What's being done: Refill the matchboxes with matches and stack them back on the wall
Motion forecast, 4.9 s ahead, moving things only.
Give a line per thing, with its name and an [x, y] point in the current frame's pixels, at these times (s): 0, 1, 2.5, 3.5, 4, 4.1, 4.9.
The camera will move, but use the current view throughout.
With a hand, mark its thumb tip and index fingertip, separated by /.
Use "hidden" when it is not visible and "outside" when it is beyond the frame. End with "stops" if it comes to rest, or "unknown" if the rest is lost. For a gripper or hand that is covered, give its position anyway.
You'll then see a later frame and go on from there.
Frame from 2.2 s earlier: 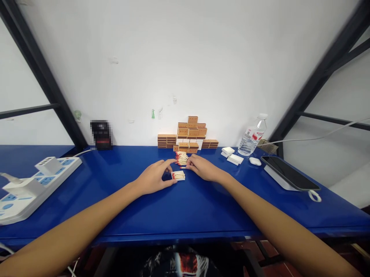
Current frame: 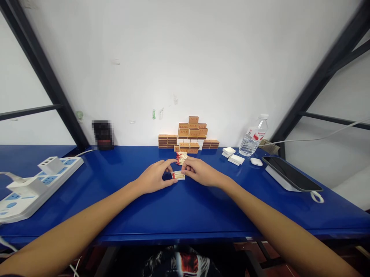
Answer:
right hand: [183, 170]/[185, 173] [180, 174]/[183, 176] [184, 174]/[184, 176] [183, 175]/[183, 176] [185, 179]/[187, 179] [184, 178]/[187, 179] [186, 170]/[187, 171]

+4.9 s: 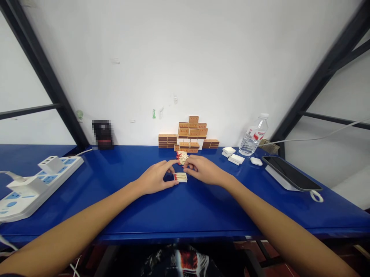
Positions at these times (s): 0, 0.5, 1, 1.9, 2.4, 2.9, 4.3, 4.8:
left hand: [178, 183]/[182, 163] [177, 182]/[181, 163] [177, 182]/[174, 176] stops
right hand: [187, 169]/[187, 171] [190, 166]/[191, 168] [188, 166]/[189, 168] [182, 171]/[183, 173] [185, 166]/[188, 165] [190, 165]/[192, 167] [180, 176]/[179, 178] [185, 177]/[177, 180]

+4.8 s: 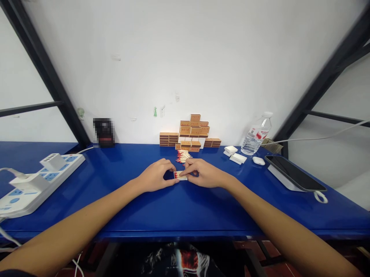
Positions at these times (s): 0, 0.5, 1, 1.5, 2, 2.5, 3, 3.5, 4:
right hand: [187, 175]/[178, 179] [188, 175]/[176, 176] [191, 164]/[191, 166] [186, 169]/[187, 171] [190, 164]/[189, 164] [187, 164]/[189, 166] [188, 163]/[188, 166] [187, 163]/[188, 165] [184, 170]/[183, 173]

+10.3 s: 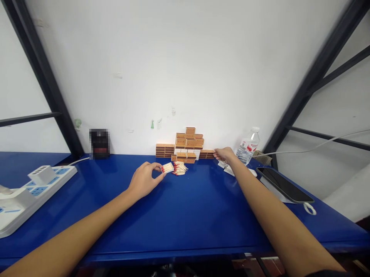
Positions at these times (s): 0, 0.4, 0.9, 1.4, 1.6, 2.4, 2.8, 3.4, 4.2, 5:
brown matchbox sleeve: [212, 152] [214, 148] [180, 163] [181, 165] [181, 166] [171, 175] [171, 168] [168, 143] [161, 145] [161, 145]
white matchbox tray: [224, 161] [224, 161] [224, 161] [224, 161] [224, 161] [224, 161] [224, 161] [224, 161] hidden [199, 165]
left hand: [165, 173]/[164, 168] [165, 173]/[164, 167] [168, 174]/[167, 167] [168, 173]/[167, 166] [169, 174]/[168, 166] [172, 183]/[169, 168] [170, 177]/[170, 167] [168, 146]/[166, 141] [169, 157]/[168, 158] [174, 185]/[173, 180]
right hand: [213, 150]/[214, 151] [216, 147]/[218, 150] [183, 159]/[187, 166] [184, 162]/[189, 170] [184, 163]/[188, 170] [173, 171]/[167, 162] [177, 165]/[173, 159] [195, 152]/[196, 161] [207, 155]/[209, 159] [194, 166]/[199, 164]

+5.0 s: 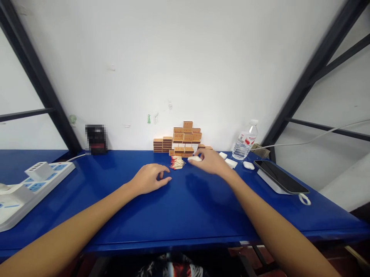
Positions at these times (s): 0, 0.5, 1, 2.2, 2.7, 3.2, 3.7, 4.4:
white matchbox tray: [195, 159] [175, 179] stops
small bunch of red-tipped matches: hidden hidden hidden [177, 163] [175, 175] stops
right hand: [190, 160]/[195, 158] [180, 160]/[183, 161] [179, 161]/[181, 162] [181, 165]/[183, 167] [177, 174]/[177, 175] [180, 176]/[179, 178] [180, 176]/[179, 178] [179, 172]/[180, 175]

